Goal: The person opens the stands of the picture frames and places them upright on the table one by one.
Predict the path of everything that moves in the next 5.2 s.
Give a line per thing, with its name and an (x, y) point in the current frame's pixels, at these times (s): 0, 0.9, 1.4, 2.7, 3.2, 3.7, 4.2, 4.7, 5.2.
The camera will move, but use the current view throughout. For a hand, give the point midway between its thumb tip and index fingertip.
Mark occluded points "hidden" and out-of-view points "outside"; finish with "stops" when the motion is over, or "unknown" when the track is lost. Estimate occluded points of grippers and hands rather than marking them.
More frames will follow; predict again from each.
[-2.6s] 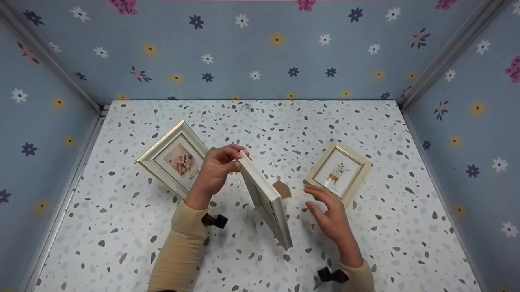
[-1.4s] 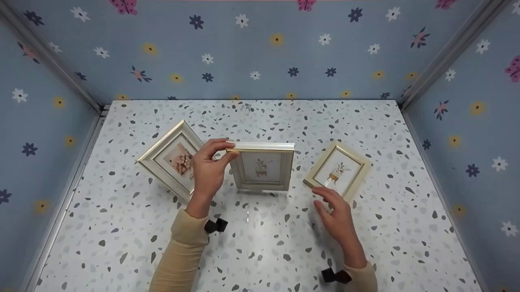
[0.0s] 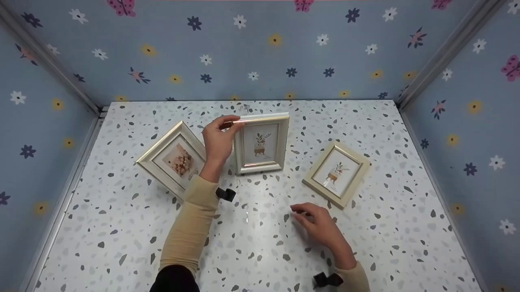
left hand: (236, 117) (233, 115) (226, 121) (245, 176) (256, 188) (254, 195) (248, 195) (249, 195) (243, 190)
right hand: (286, 208) (299, 201) (312, 194) (351, 175) (366, 169) (362, 161) (356, 158) stops

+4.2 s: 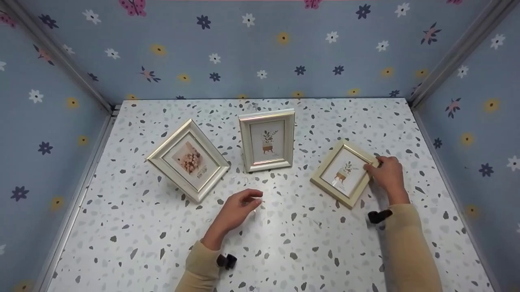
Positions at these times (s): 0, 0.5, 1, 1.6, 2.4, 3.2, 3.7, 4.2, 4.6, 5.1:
beige wooden picture frame with potted plant print: (345, 172) (345, 173) (347, 173) (346, 172) (346, 173) (341, 177) (337, 184) (334, 195) (336, 201) (339, 204)
left hand: (256, 193) (256, 193) (250, 188) (233, 179) (227, 181) (242, 186) (245, 187) (254, 189) (274, 202) (288, 219)
right hand: (365, 157) (365, 156) (366, 155) (370, 150) (373, 149) (371, 153) (367, 161) (367, 169) (372, 170) (374, 171)

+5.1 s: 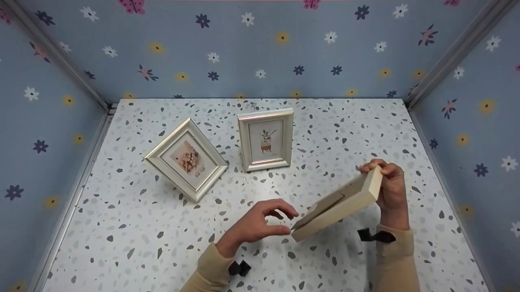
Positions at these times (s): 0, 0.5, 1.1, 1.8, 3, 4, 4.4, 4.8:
beige wooden picture frame with potted plant print: (337, 204) (338, 207) (336, 208) (342, 220) (338, 206) (346, 167) (354, 156) (356, 151)
left hand: (287, 218) (289, 223) (284, 222) (283, 217) (266, 200) (242, 188) (239, 191) (234, 190)
right hand: (372, 171) (371, 173) (370, 174) (370, 179) (367, 173) (380, 151) (386, 142) (386, 135)

